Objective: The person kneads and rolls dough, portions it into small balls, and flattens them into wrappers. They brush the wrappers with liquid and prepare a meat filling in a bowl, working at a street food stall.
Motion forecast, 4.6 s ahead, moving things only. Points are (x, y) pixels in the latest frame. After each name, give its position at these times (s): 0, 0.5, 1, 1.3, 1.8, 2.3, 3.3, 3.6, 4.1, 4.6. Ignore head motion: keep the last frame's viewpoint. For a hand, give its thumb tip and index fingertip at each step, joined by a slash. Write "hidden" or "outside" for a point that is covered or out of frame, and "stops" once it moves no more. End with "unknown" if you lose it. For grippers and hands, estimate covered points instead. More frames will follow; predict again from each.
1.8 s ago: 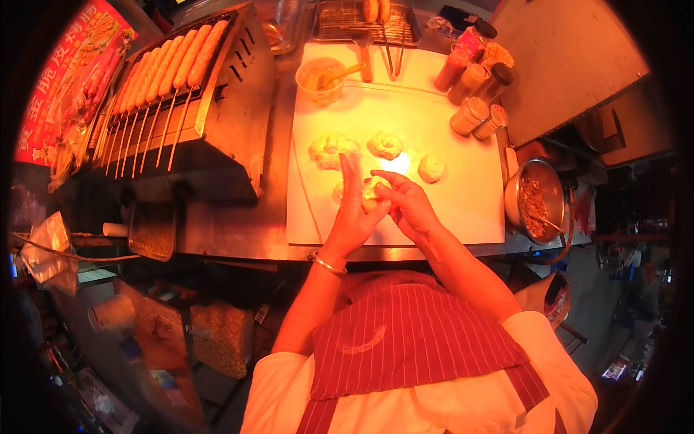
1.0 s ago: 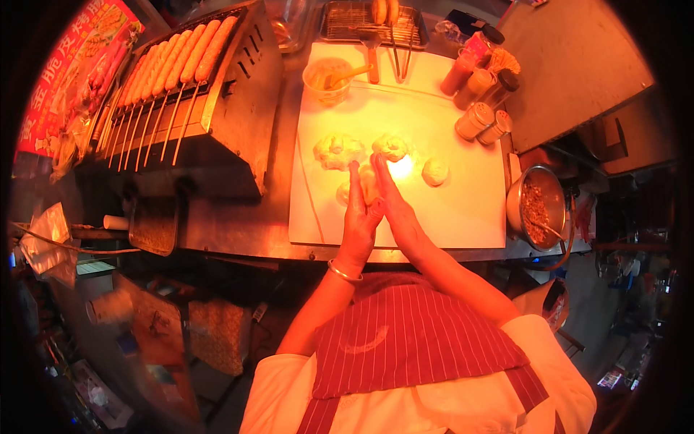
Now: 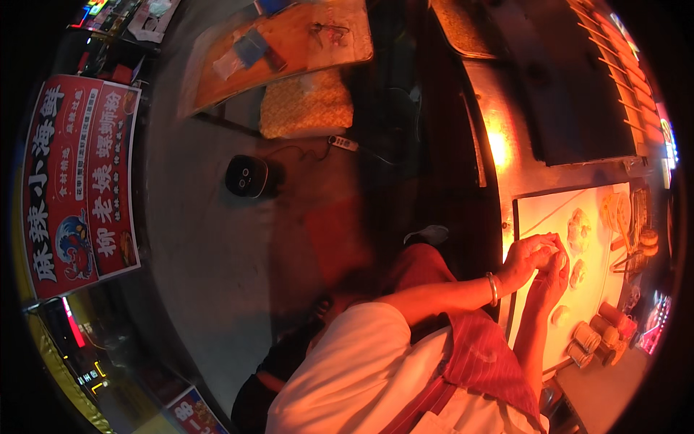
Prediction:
small dough ball: (559, 274) (546, 260) (553, 283) (552, 293) (565, 294) stops
small dough ball: (562, 317) (562, 317) (562, 317) (562, 317) (563, 306) (571, 299) (582, 299) (577, 287) (582, 276) (578, 285)
left hand: (548, 252)/(554, 241) (543, 246)/(551, 248) (555, 242)/(555, 237) (547, 274)/(557, 256) (559, 257)/(561, 241) (571, 278)/(571, 283) (569, 299)/(592, 273) (568, 277)/(572, 269) (576, 268)/(575, 260) (574, 285)/(575, 269)
right hand: (564, 261)/(556, 235) (580, 279)/(563, 241) (531, 289)/(566, 259) (549, 284)/(544, 268) (548, 303)/(567, 300) (562, 312)/(576, 300) (576, 288)/(574, 276) (570, 284)/(572, 275) (572, 287)/(581, 273) (574, 291)/(574, 276)

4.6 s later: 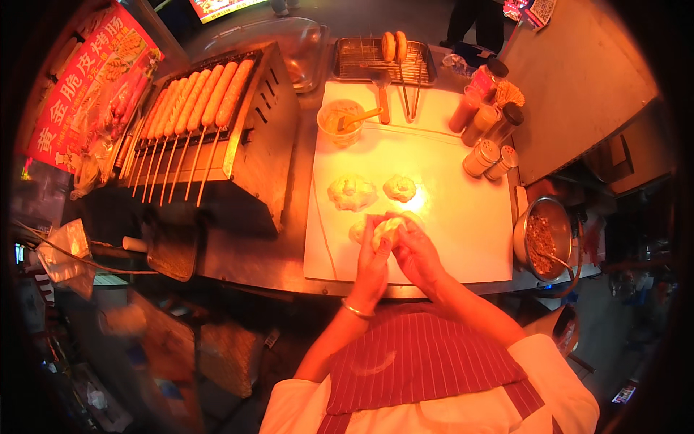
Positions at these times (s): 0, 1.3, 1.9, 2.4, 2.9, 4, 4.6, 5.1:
small dough ball: (386, 230) (375, 248) (402, 243) (420, 228) (437, 214) stops
small dough ball: (399, 188) (399, 188) (399, 188) (397, 188) (370, 212) (381, 211) (371, 218) (377, 218)
left hand: (385, 235)/(380, 213) (352, 229)/(362, 211) (368, 239)/(363, 212) (340, 235)/(339, 219) (358, 213)/(357, 198) (377, 223)/(366, 192) (356, 220)/(352, 207) (382, 224)/(381, 199)
right hand: (399, 224)/(390, 210) (373, 266)/(368, 227) (390, 245)/(392, 226) (403, 198)/(403, 166) (384, 216)/(393, 192) (377, 215)/(379, 191) (386, 211)/(385, 196) (370, 224)/(377, 193)

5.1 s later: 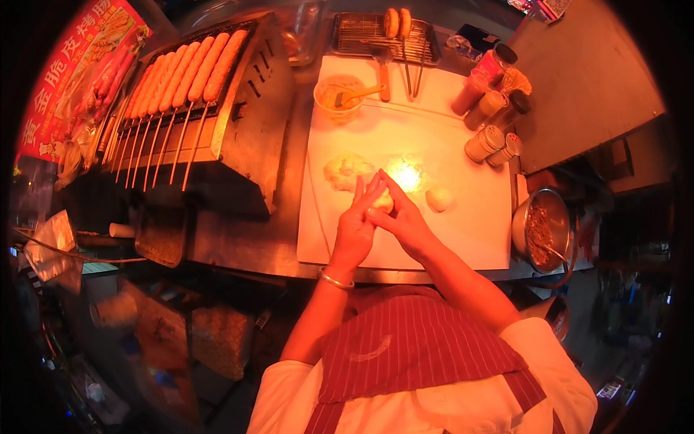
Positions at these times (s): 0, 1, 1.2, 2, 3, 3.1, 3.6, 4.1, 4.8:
small dough ball: (380, 202) (355, 218) (362, 223) (367, 226) (354, 229) (359, 232) (395, 174) stops
left hand: (384, 208)/(383, 181) (356, 212)/(358, 189) (347, 206)/(355, 192) (347, 209)/(356, 193) (333, 209)/(354, 199) (343, 210)/(360, 196) (319, 217)/(315, 198) (316, 218)/(321, 208) (356, 215)/(357, 196)
right hand: (371, 208)/(378, 175) (402, 211)/(356, 198) (403, 198)/(377, 185) (365, 234)/(368, 199) (367, 244)/(369, 194) (376, 222)/(369, 195) (387, 188)/(397, 160) (365, 226)/(358, 213) (364, 216)/(362, 198)

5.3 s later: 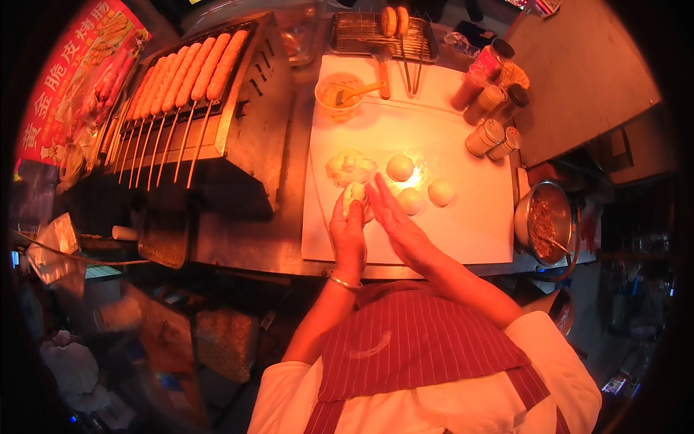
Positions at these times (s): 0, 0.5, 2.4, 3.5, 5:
small dough ball: (356, 201) (374, 206) (365, 210) (378, 215) (369, 221)
left hand: (355, 201)/(350, 184) (366, 212)/(356, 188) (360, 212)/(367, 191) (346, 215)/(354, 194) (359, 208)/(367, 188)
right hand: (374, 218)/(378, 176) (376, 205)/(373, 184) (395, 210)/(358, 204) (370, 228)/(369, 195) (377, 230)/(375, 192)

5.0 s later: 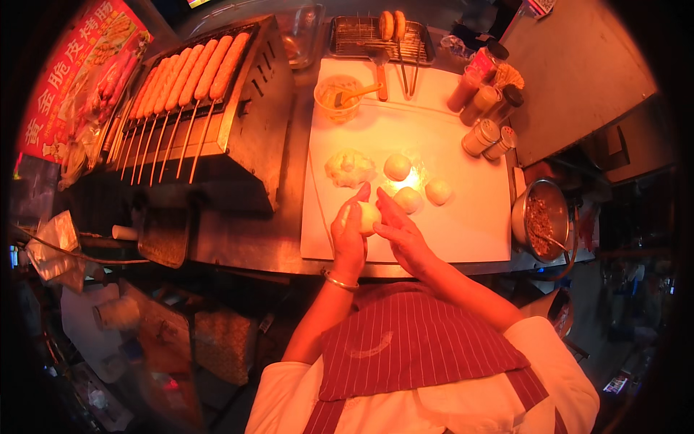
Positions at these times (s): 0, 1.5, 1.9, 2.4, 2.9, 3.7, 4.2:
small dough ball: (367, 218) (399, 165) stops
clear plastic tub of oil: (338, 98) (338, 98) (338, 98) (338, 98) (338, 98) (339, 106) (352, 117)
yellow-handled basting brush: (359, 92) (359, 92) (359, 92) (359, 92) (359, 92) (359, 91) (391, 92)
left hand: (357, 205)/(364, 186) (402, 177)/(401, 156) (399, 204)/(402, 172) (409, 212)/(413, 193) (396, 217)/(397, 189) (318, 105)/(318, 116) (330, 108)/(326, 116)
right hand: (374, 227)/(373, 190) (436, 181)/(444, 159) (431, 204)/(436, 177) (428, 202)/(434, 178) (425, 205)/(433, 181) (363, 95)/(369, 90) (399, 97)/(396, 98)

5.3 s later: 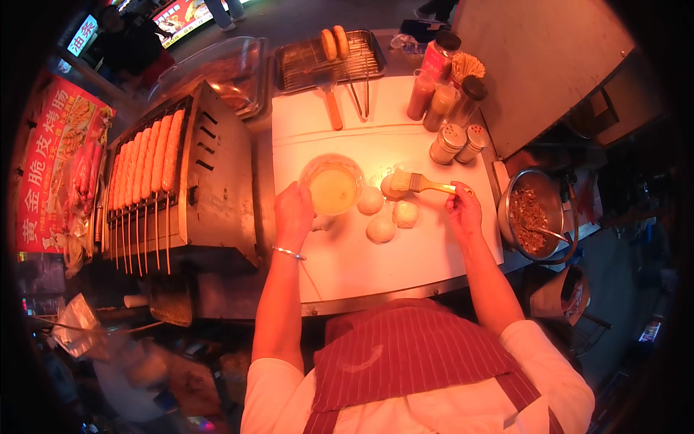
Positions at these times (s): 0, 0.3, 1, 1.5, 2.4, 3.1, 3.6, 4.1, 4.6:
clear plastic tub of oil: (332, 186) (331, 195) (334, 218) (350, 229) (316, 229) (320, 238) (325, 241) (327, 192) (307, 154)
yellow-handled basting brush: (424, 184) (431, 188) (442, 217) (401, 217) (408, 196) (416, 220) (433, 222) (353, 187) (326, 146)
left hand: (304, 185)/(307, 196) (299, 193)/(305, 204) (303, 221)/(312, 229) (318, 229)/(319, 234) (288, 231)/(293, 240) (291, 244)/(292, 252) (295, 245)/(298, 250) (295, 192)/(300, 204) (287, 158)/(293, 169)
right hand: (454, 185)/(448, 184) (465, 189)/(459, 187) (474, 220)/(469, 218) (419, 212)/(414, 208) (438, 189)/(432, 189) (444, 212)/(438, 212) (463, 217)/(458, 216) (372, 189)/(368, 178) (397, 223)/(413, 206)

